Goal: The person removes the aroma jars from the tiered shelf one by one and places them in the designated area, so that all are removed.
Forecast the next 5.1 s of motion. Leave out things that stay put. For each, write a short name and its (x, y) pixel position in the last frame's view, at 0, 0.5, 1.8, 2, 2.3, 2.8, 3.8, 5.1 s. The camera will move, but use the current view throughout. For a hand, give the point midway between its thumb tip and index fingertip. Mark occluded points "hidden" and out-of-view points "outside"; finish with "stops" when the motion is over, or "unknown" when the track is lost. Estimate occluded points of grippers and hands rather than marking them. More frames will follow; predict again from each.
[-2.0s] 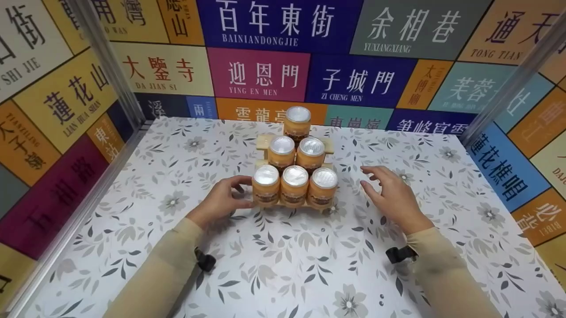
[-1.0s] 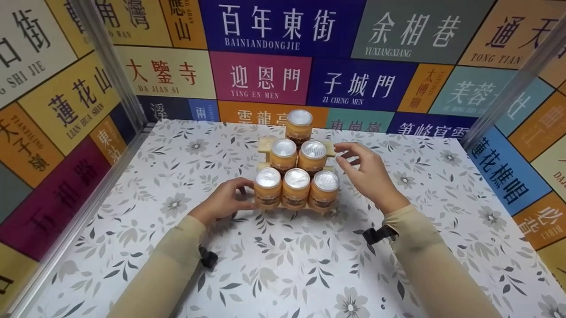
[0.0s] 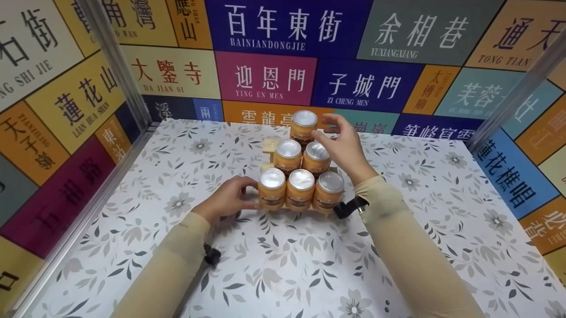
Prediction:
orange aroma jar with silver lid: (303, 126) (304, 126) (315, 122) (330, 122) (351, 127) (367, 143) (363, 171) (364, 173)
right hand: (323, 119) (314, 116) (324, 112) (339, 111) (360, 114) (376, 131) (373, 160) (373, 149)

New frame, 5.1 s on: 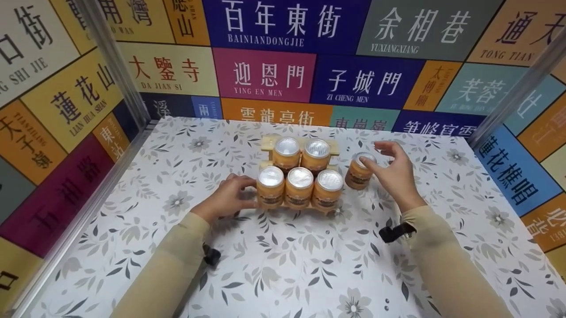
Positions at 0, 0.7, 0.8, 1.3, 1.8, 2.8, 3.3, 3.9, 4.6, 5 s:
orange aroma jar with silver lid: (316, 155) (316, 155) (316, 155) (316, 155) (316, 155) (317, 153) (329, 147) (361, 146) (403, 160) (400, 168)
right hand: (373, 146) (352, 143) (348, 142) (330, 145) (324, 146) (324, 144) (336, 135) (370, 134) (411, 146) (408, 155)

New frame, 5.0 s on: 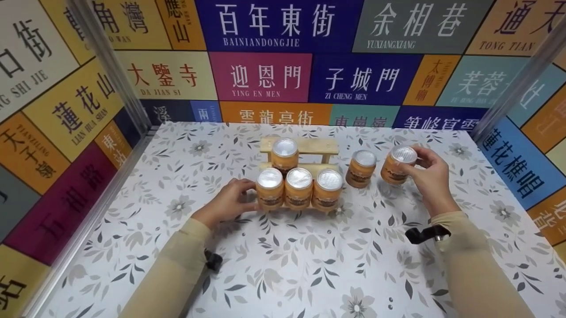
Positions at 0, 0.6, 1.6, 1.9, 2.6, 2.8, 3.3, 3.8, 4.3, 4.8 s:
orange aroma jar with silver lid: (398, 165) (390, 172) (383, 174) stops
right hand: (408, 151) (401, 158) (405, 152) (403, 145) (353, 149) (344, 149) (320, 150) (299, 148) (291, 147) (291, 146)

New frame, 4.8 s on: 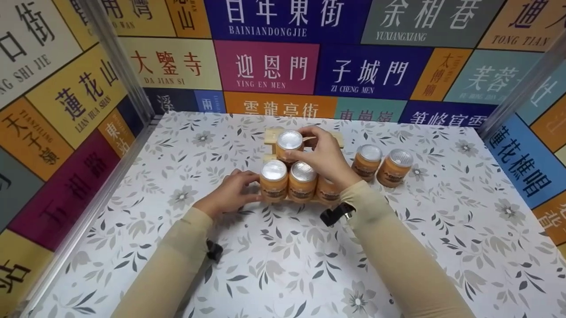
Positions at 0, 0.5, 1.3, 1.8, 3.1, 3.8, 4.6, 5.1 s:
orange aroma jar with silver lid: (289, 147) (296, 142) (338, 140) (364, 145) (434, 151) (440, 162) (427, 173) (426, 172)
right hand: (296, 139) (304, 131) (348, 125) (374, 131) (448, 137) (452, 150) (438, 160) (444, 156)

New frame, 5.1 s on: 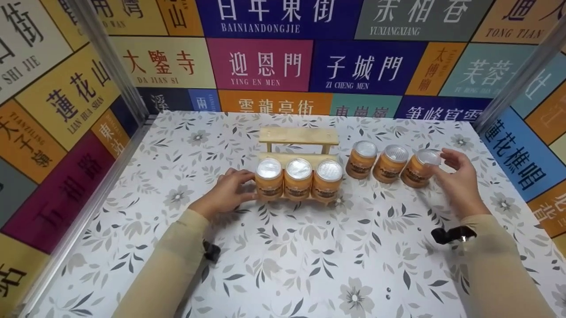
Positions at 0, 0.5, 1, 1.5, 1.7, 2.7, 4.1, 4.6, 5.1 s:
orange aroma jar with silver lid: (327, 180) (327, 180) (327, 180) (327, 180) (327, 180) (327, 180) (359, 181) stops
right hand: (439, 151) (426, 146) (382, 159) (353, 166) (345, 166) (334, 169) (369, 169) stops

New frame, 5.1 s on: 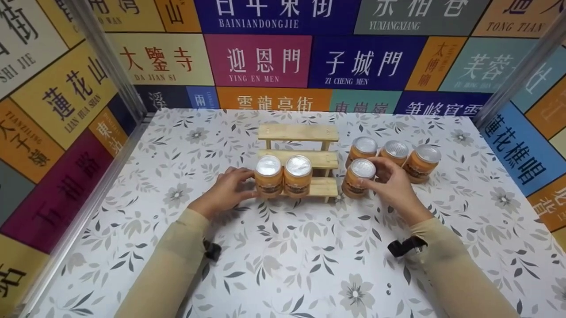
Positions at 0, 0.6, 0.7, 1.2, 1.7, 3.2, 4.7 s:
orange aroma jar with silver lid: (297, 176) (297, 176) (297, 176) (297, 176) (297, 176) (306, 180) (376, 166)
right hand: (367, 165) (357, 159) (353, 160) (331, 162) (311, 165) (312, 168) (385, 152)

